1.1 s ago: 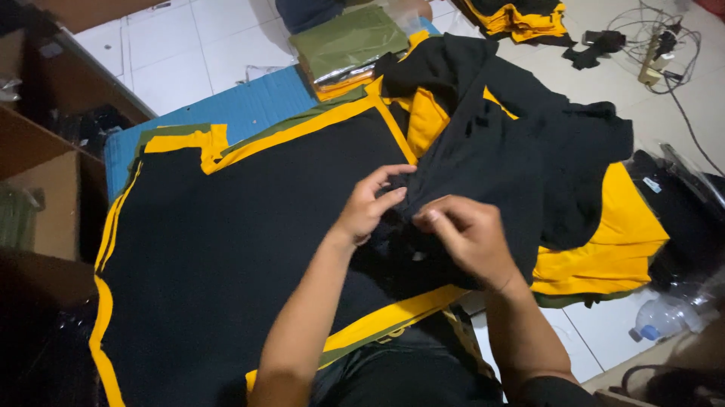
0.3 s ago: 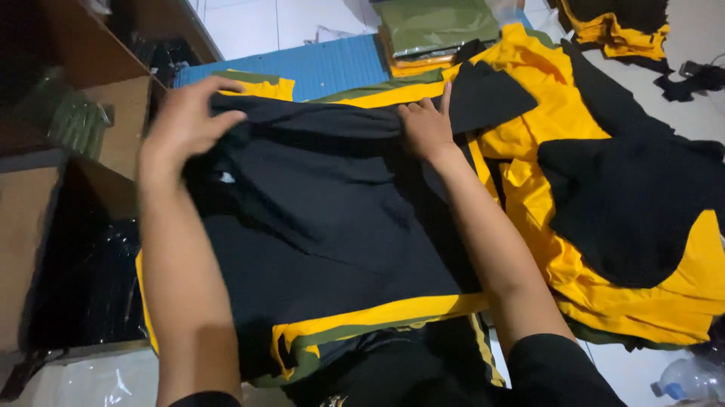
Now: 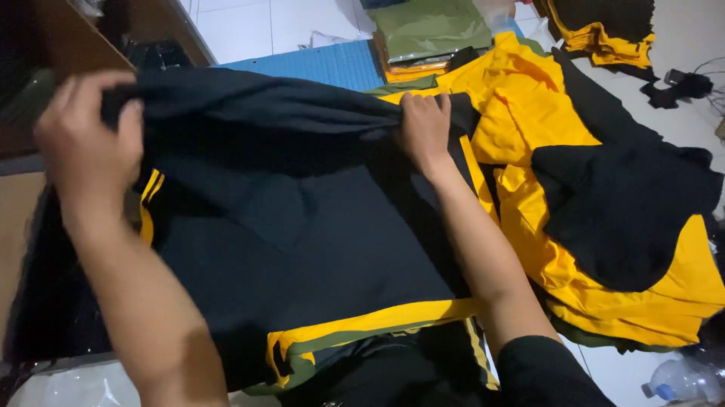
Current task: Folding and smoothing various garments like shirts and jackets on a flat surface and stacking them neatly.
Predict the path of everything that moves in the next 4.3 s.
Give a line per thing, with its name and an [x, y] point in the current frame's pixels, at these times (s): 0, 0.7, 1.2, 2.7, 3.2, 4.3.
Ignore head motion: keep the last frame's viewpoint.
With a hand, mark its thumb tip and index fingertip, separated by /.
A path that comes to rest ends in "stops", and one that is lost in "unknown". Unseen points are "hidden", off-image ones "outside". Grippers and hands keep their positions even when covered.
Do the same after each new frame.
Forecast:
black T-shirt: [278, 141] [322, 216] [332, 214] [325, 211] [337, 202] [322, 213]
left hand: [135, 107]/[132, 85] [226, 234]/[201, 233] [206, 245]/[193, 245] [158, 291]/[157, 304] [155, 284]/[151, 297] [167, 168]/[162, 166]
right hand: [399, 120]/[404, 106] [323, 160]/[329, 135] [222, 214]/[216, 197] [158, 158]/[168, 152] [175, 157]/[186, 147] [175, 162]/[187, 160]

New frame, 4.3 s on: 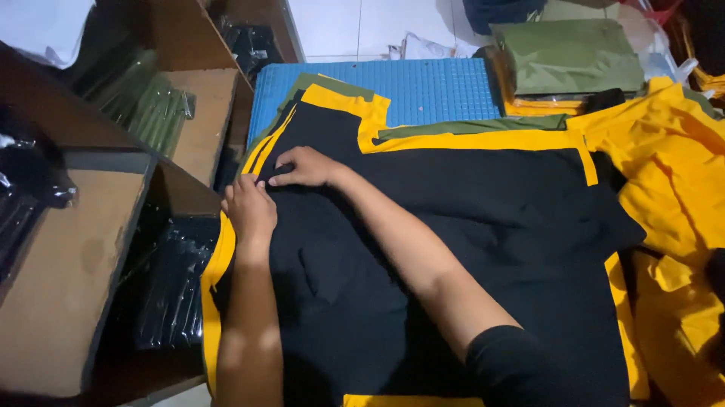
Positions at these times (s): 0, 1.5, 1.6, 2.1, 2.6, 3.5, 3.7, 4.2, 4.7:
left hand: [261, 183]/[255, 179] [256, 179]/[248, 180] [256, 179]/[250, 182] [259, 181]/[253, 184] [260, 183]/[253, 184] [331, 209]/[324, 199] [436, 307]/[437, 265] [440, 373]/[428, 374] [426, 165]/[429, 156]
right hand: [269, 178]/[280, 175] [331, 102]/[332, 90] [342, 135]/[344, 120] [504, 161]/[518, 150] [521, 190]/[540, 175] [544, 180]/[562, 169] [548, 188]/[556, 175] [568, 194]/[576, 178] [587, 190]/[592, 181]

